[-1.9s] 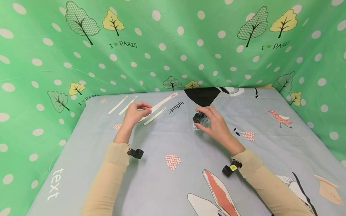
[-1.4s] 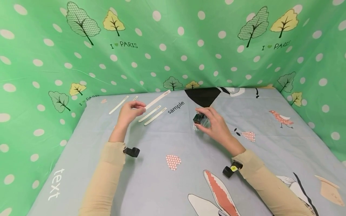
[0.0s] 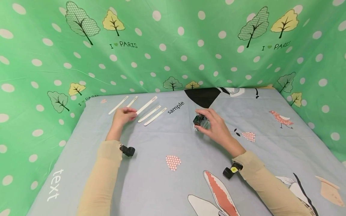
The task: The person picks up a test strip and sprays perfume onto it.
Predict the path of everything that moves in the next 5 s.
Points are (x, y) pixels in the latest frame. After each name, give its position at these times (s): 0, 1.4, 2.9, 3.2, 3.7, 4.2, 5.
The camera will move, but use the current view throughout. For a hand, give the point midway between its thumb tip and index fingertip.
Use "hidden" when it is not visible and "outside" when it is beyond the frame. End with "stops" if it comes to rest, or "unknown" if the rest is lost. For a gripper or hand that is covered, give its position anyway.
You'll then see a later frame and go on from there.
white paper test strip: (129, 104) (129, 104) (129, 104) (129, 105) (130, 106) (133, 105) (143, 102)
left hand: (133, 113) (124, 112) (117, 113) (117, 113) (116, 113) (119, 113) (128, 109)

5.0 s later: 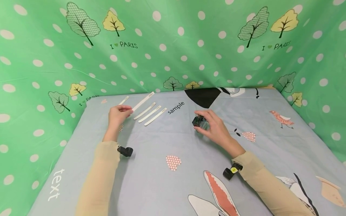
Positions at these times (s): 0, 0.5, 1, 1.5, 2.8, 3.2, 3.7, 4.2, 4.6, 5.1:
white paper test strip: (142, 102) (151, 103) (158, 106) (164, 109) (154, 106) (149, 105) (143, 103) (141, 104) (140, 107) (139, 109)
left hand: (129, 109) (136, 110) (143, 113) (148, 116) (138, 113) (133, 112) (129, 110) (128, 111) (128, 114) (123, 114)

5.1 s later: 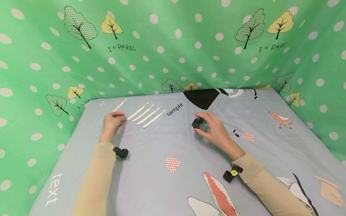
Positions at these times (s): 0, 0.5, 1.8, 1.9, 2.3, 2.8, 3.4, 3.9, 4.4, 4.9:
white paper test strip: (118, 107) (118, 107) (118, 107) (118, 107) (117, 107) (116, 106) (121, 100) (126, 94) (136, 96) (147, 104)
left hand: (121, 116) (114, 116) (103, 113) (104, 114) (105, 114) (106, 115) (111, 110) (115, 103) (122, 105) (133, 112)

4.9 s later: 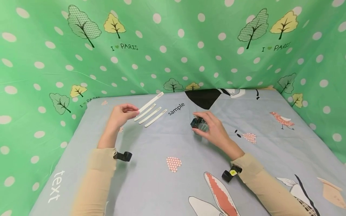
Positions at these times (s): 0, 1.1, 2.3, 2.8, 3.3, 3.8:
white paper test strip: (150, 103) (165, 113) (144, 100) (135, 99) (131, 106) (132, 108)
glass perfume bottle with black top: (199, 124) (199, 123) (200, 123) (200, 123) (201, 122) (204, 117)
left hand: (135, 111) (148, 119) (129, 107) (122, 106) (120, 111) (120, 114)
right hand: (192, 122) (191, 121) (192, 121) (193, 121) (195, 120) (198, 115)

